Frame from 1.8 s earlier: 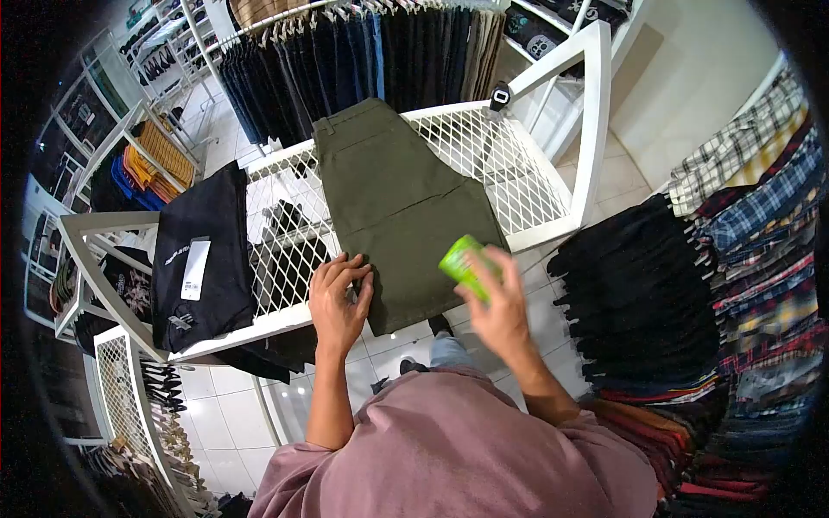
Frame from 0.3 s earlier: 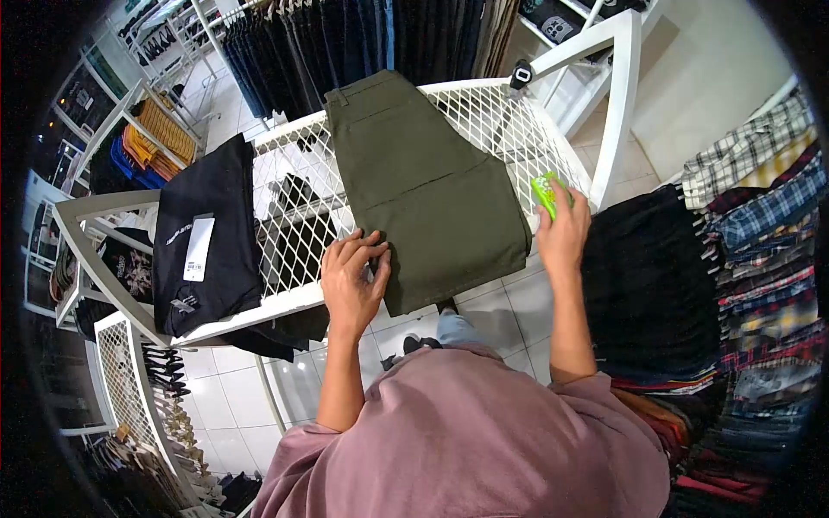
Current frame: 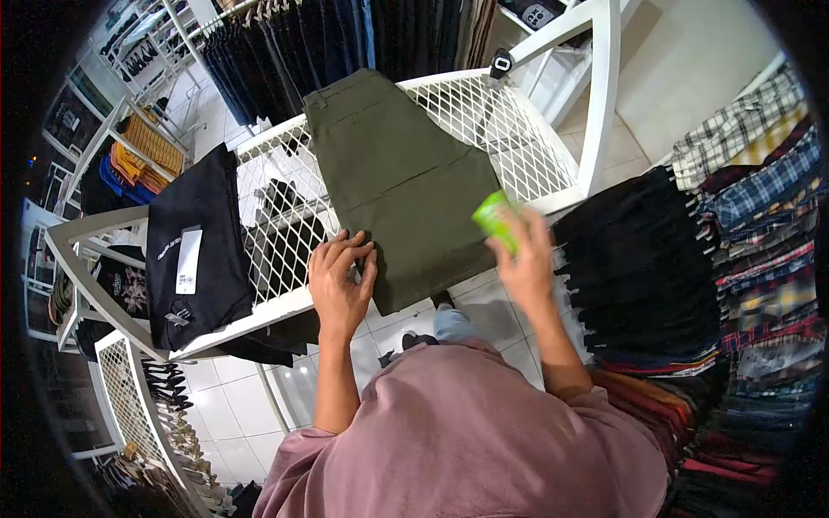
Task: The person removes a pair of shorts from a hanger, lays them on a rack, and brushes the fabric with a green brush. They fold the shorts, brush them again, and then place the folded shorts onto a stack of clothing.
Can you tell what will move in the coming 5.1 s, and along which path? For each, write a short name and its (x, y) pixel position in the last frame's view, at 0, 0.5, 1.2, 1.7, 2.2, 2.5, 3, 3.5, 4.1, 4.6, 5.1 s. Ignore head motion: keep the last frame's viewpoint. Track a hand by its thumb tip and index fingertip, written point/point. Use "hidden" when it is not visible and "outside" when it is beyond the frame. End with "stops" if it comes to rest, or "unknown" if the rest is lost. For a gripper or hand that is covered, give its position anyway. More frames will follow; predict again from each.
olive green shorts with orange label: (399, 189) (399, 189) (390, 199) (350, 147) stops
bright green brush: (500, 221) (531, 178) (542, 194) (542, 194) (329, 184) (362, 111) (271, 173) (402, 136) (314, 150) (335, 117) (482, 145)
left hand: (371, 256)/(367, 248) (370, 311)/(394, 263) (299, 242)/(308, 234) (330, 177)/(306, 149) (338, 208)/(330, 179) (336, 206)/(327, 180) (332, 212)/(327, 207) (332, 213)/(324, 206) (333, 212)/(323, 207) (331, 211)/(321, 205) (339, 212)/(323, 206)
right hand: (495, 242)/(502, 207) (525, 194)/(533, 166) (476, 219)/(486, 201) (472, 145)/(495, 113) (370, 194)/(360, 148) (389, 122)/(386, 85) (322, 165)/(297, 140) (426, 147)/(422, 115) (356, 162)/(341, 128) (363, 136)/(351, 105) (487, 160)/(490, 129)

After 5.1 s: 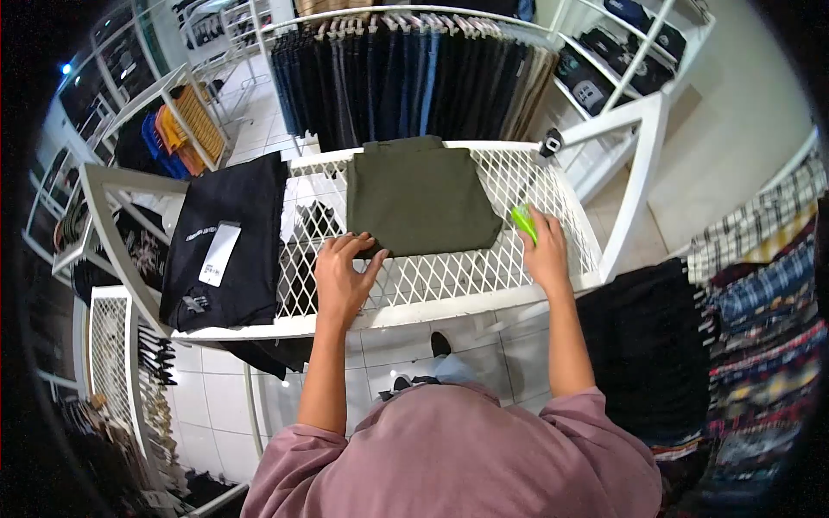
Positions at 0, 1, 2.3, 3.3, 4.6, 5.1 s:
olive green shorts with orange label: (418, 198) (414, 117) (449, 245) stops
bright green brush: (525, 223) hidden (442, 258) (520, 195) (406, 204) (482, 228)
left hand: (382, 254)/(368, 244) (347, 117)/(348, 99) (406, 282)/(390, 246) (412, 289)/(392, 253) (406, 280)/(389, 246) (405, 278)/(389, 244)
right hand: (523, 235)/(531, 206) (484, 87)/(483, 77) (454, 272)/(441, 240) (513, 214)/(517, 184) (408, 226)/(394, 194) (484, 251)/(477, 221)

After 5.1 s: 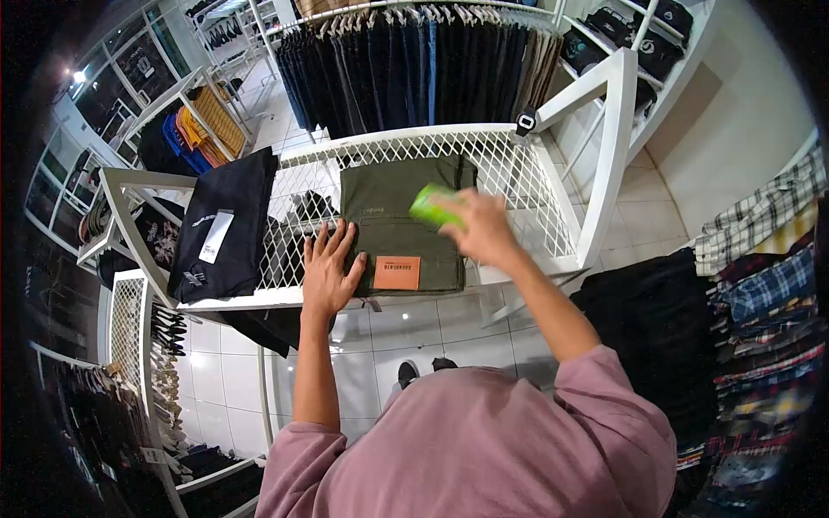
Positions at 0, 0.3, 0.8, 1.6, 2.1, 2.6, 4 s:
olive green shorts with orange label: (402, 225) (402, 225) (402, 225) (414, 246) (315, 237) (184, 397) hidden
bright green brush: (438, 207) (511, 197) (519, 197) stops
left hand: (362, 255)/(351, 224) (363, 256)/(350, 224) (361, 252)/(338, 220) (366, 273)/(354, 241) (285, 307)/(298, 276) (200, 441)/(192, 430) (164, 413)/(158, 406)
right hand: (443, 230)/(435, 200) (510, 212)/(519, 184) (448, 255)/(471, 241) (444, 265)/(451, 237) (407, 272)/(395, 181) (223, 374)/(202, 332) (182, 408)/(177, 400)

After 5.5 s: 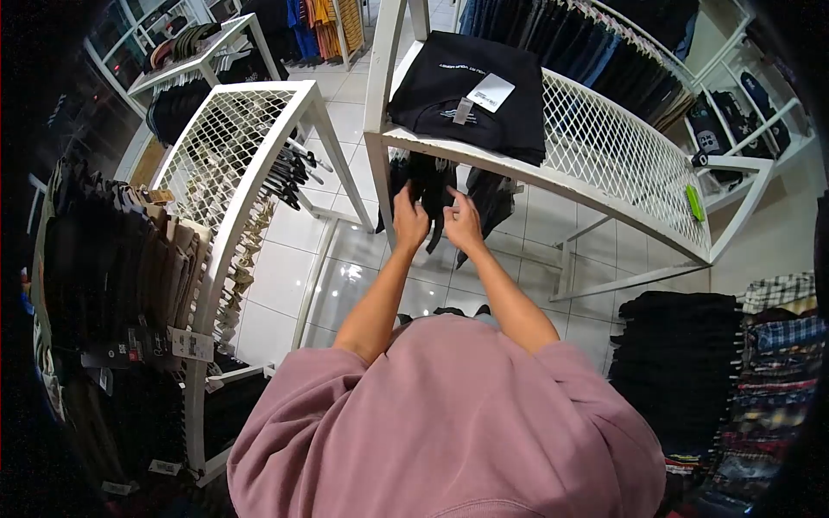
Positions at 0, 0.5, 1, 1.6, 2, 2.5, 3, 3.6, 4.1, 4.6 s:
olive green shorts with white waist lining: hidden hidden hidden (493, 231) (500, 257) (522, 302) (578, 306) (695, 177) (637, 162) (621, 162)
translucent white clip hanger: hidden hidden hidden (513, 207) (523, 223) (550, 261) (617, 279) (723, 108) (635, 85) (616, 89)
left hand: (416, 202)/(408, 180) (503, 218)/(506, 203) (499, 218)/(500, 203) (505, 222)/(508, 202) (509, 245)/(525, 224) (525, 268)/(526, 238) (572, 248)/(564, 233) (676, 62)/(661, 55) (603, 62)/(589, 55) (579, 66)/(571, 68)
right hand: (446, 210)/(448, 189) (530, 209)/(536, 202) (504, 182)/(500, 181) (513, 193)/(511, 185) (521, 221)/(519, 221) (553, 313)/(559, 307) (659, 339)/(662, 328) (758, 157)/(746, 147) (666, 105)/(654, 113) (651, 106)/(647, 106)

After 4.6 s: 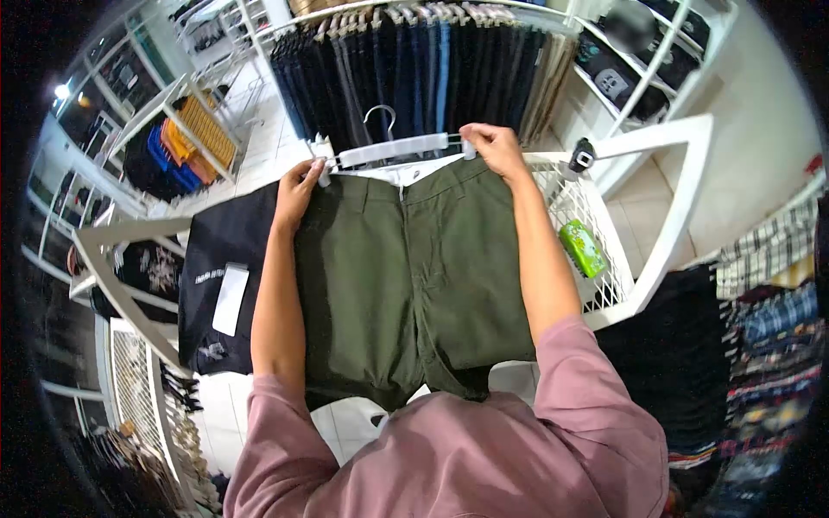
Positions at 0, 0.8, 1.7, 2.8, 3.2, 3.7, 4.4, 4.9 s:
olive green shorts with white waist lining: (412, 278) (209, 515) stops
translucent white clip hanger: (392, 148) (226, 263) outside hidden hidden hidden hidden hidden
left hand: (321, 163)/(324, 163) (157, 294)/(159, 270) outside outside outside (256, 516)/(255, 505) (375, 427)/(380, 412) (472, 390)/(447, 381)
right hand: (461, 132)/(460, 130) (345, 203)/(313, 211) outside outside outside (255, 501)/(249, 496) (410, 398)/(400, 390) (566, 257)/(577, 227)

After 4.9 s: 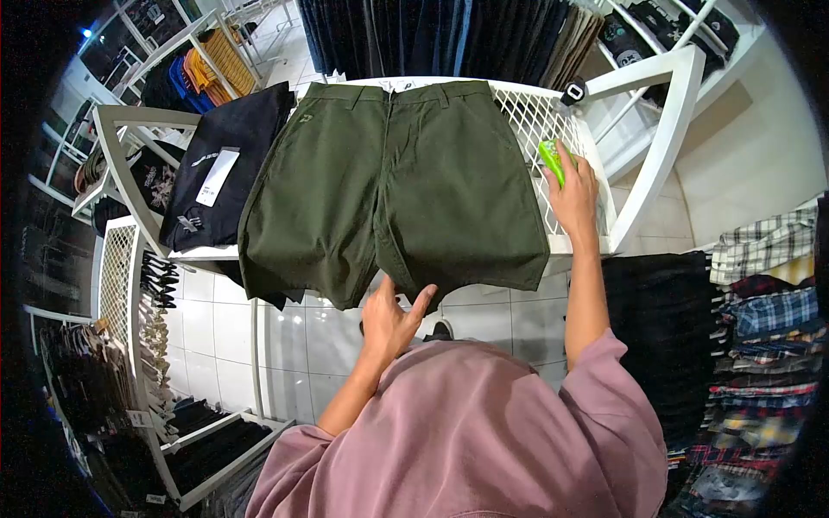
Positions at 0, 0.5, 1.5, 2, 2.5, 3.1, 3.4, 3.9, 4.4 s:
bright green brush: (554, 161) (564, 239) (455, 181) (470, 105) (491, 79) (401, 150) (549, 142) (530, 190) (496, 152)
left hand: (427, 290)/(404, 276) (416, 303)/(414, 270) (393, 250)/(397, 231) (394, 251)/(393, 238) (391, 248)/(390, 236) (392, 250)/(392, 237) (355, 247)/(351, 236) (252, 225)/(240, 232) (257, 228)/(249, 238)
right hand: (546, 175)/(559, 146) (550, 245)/(580, 215) (461, 204)/(454, 173) (471, 124)/(472, 95) (485, 91)/(493, 70) (418, 175)/(405, 139) (542, 151)/(564, 131) (520, 206)/(542, 184) (488, 165)/(519, 127)

